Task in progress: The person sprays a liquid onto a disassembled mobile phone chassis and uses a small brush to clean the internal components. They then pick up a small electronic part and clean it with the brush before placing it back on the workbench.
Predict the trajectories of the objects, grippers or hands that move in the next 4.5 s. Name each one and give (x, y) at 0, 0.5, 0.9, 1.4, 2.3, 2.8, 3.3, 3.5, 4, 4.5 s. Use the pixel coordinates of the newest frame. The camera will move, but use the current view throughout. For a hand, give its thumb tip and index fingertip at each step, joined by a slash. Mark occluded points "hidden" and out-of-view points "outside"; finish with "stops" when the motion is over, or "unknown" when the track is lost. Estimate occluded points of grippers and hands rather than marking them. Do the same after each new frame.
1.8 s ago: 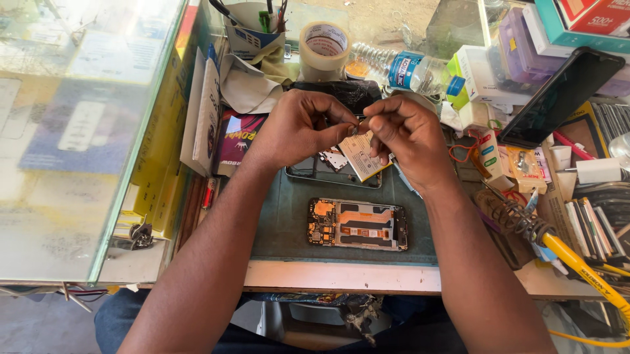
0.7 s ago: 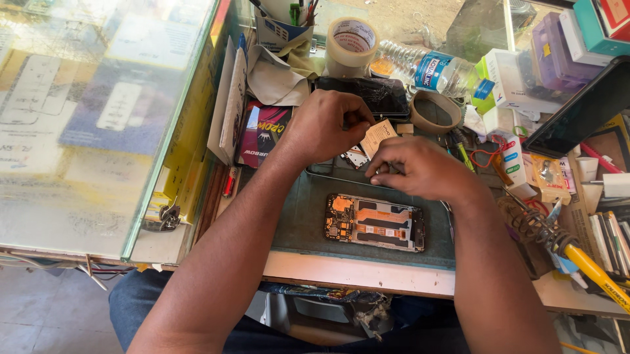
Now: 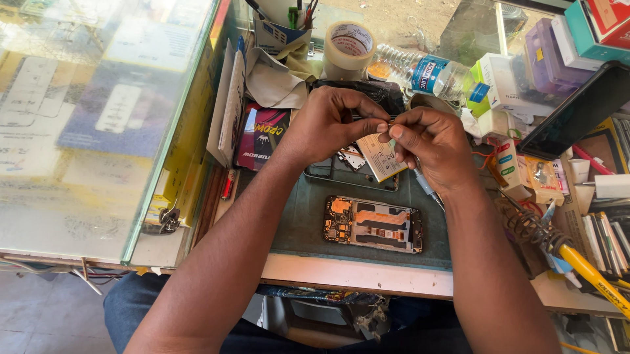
purple toothbrush: hidden (462, 188) (476, 204) (507, 174) (463, 157) (445, 119) (476, 98) (455, 103) (461, 104) (462, 127)
small electronic part: (389, 123) (390, 120) (386, 111) (389, 107) (385, 106) (384, 102) (383, 98) (389, 102) (393, 104) (397, 107)
left hand: (387, 126)/(387, 118) (387, 123)/(389, 122) (381, 117)/(386, 109) (388, 112)/(390, 103) (382, 112)/(384, 102) (382, 113)/(384, 97) (378, 104)/(383, 95) (387, 105)/(391, 100) (389, 101)/(391, 95) (394, 110)/(399, 102)
right hand: (397, 129)/(396, 127) (414, 122)/(416, 118) (464, 178)/(466, 163) (507, 174)/(505, 156) (437, 157)/(433, 144) (414, 131)/(415, 113) (453, 101)/(453, 88) (429, 111)/(430, 96) (429, 108)/(431, 96) (435, 130)/(437, 118)

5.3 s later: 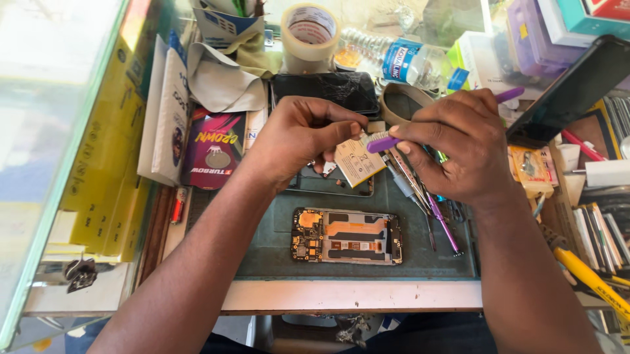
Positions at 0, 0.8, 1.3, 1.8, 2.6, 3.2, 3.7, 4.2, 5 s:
purple toothbrush: (443, 120) (426, 128) (430, 125) (432, 122) (419, 128) (422, 126) (434, 112) (414, 141) (411, 141)
left hand: (357, 128)/(365, 126) (360, 143)/(360, 143) (356, 137)/(359, 136) (353, 128)/(357, 128) (353, 127)/(357, 126) (350, 124)/(355, 124) (350, 120)/(354, 118) (354, 125)/(359, 120) (357, 129)/(366, 122)
right hand: (397, 142)/(399, 134) (392, 142)/(392, 142) (391, 139)/(398, 137) (390, 130)/(395, 130) (388, 138)/(395, 139) (389, 135)/(398, 133) (412, 112)/(420, 108) (368, 148)/(381, 128) (375, 145)/(385, 121)

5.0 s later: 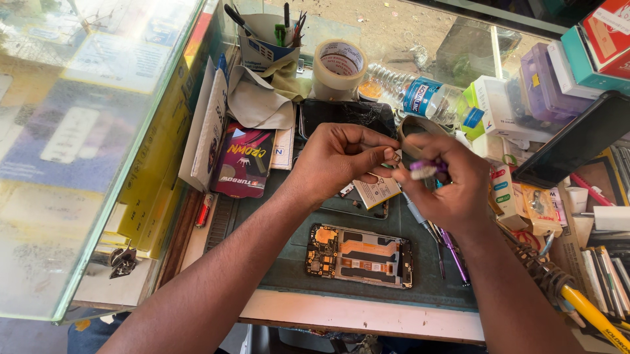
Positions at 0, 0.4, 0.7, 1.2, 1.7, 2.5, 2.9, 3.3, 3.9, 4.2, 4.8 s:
purple toothbrush: (438, 168) (451, 157) (448, 160) (458, 152) (444, 161) (430, 176) (429, 177) (434, 167) (462, 154) stops
left hand: (388, 152)/(395, 147) (388, 158)/(393, 151) (388, 166)/(392, 162) (388, 167)/(392, 164) (387, 163)/(390, 160) (387, 157)/(390, 155) (388, 162)/(393, 155) (385, 157)/(390, 151) (382, 157)/(387, 154) (383, 158)/(386, 158) (382, 152)/(386, 151)
right hand: (404, 168)/(415, 147) (422, 154)/(429, 145) (408, 166)/(419, 162) (412, 157)/(422, 161) (404, 170)/(421, 170) (390, 182)/(406, 165) (392, 177)/(406, 162) (403, 180)/(414, 156) (415, 158)/(429, 159) (414, 159)/(428, 161) (420, 152)/(432, 158)

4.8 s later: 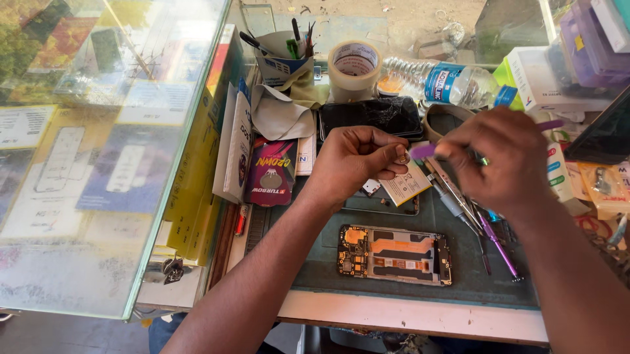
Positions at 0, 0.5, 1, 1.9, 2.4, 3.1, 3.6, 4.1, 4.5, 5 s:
purple toothbrush: (484, 139) (484, 138) (469, 141) (480, 137) (472, 142) (470, 145) (478, 138) (483, 135) (459, 148) (467, 145)
right hand: (435, 143)/(449, 147) (432, 144)/(445, 147) (424, 151)/(440, 151) (428, 151)/(443, 151) (422, 153)/(439, 154) (425, 151)/(440, 152) (428, 146)/(443, 150) (427, 146)/(441, 149) (420, 155)/(434, 156) (422, 152)/(438, 154)

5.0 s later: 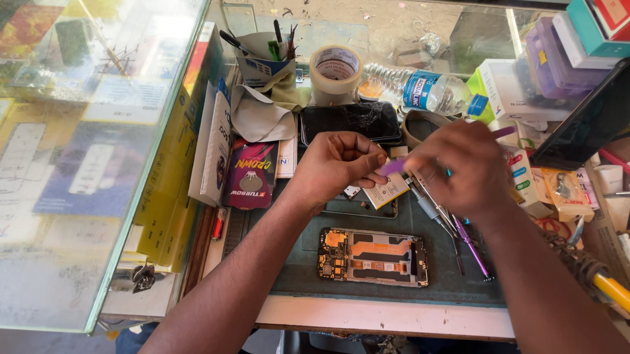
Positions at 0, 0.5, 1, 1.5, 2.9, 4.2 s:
purple toothbrush: (446, 150) (460, 135) (444, 174) (454, 171) (451, 171) (436, 180)
small electronic part: (385, 160) (384, 161) (396, 158) (397, 156) (397, 156) (386, 159)
left hand: (381, 157)/(383, 158) (378, 152)/(381, 154) (384, 155)/(390, 146) (388, 165)/(394, 152) (387, 162)/(393, 154) (382, 163)/(386, 158)
right hand: (404, 157)/(419, 159) (429, 130)/(435, 138) (392, 169)/(399, 152) (400, 164)/(404, 150) (400, 162)/(404, 149) (389, 171)/(392, 155)

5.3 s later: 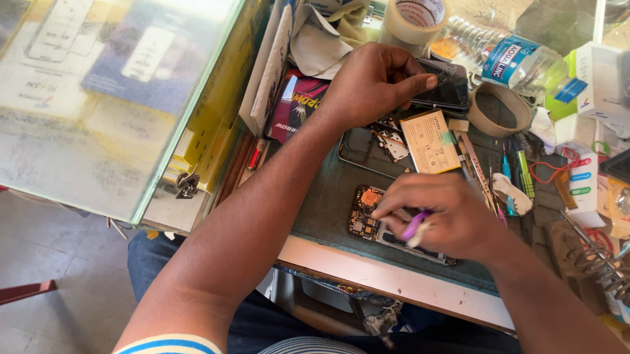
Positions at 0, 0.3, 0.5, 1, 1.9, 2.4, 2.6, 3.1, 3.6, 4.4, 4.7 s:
purple toothbrush: (421, 218) (391, 229) (385, 226) (384, 223) (399, 221) (412, 221) (408, 224) stops
left hand: (434, 84)/(418, 89) (433, 88)/(417, 89) (433, 94)/(416, 94) (434, 99)/(418, 97) (433, 102)/(418, 98) stops
right hand: (389, 227)/(381, 215) (372, 245)/(359, 226) (375, 239)/(359, 223) (370, 240)/(358, 222) (380, 232)/(361, 214) (392, 237)/(363, 222) (384, 236)/(364, 220) (377, 237)/(362, 221) (385, 245)/(363, 221) (378, 237)/(363, 222) (375, 235)/(367, 221)

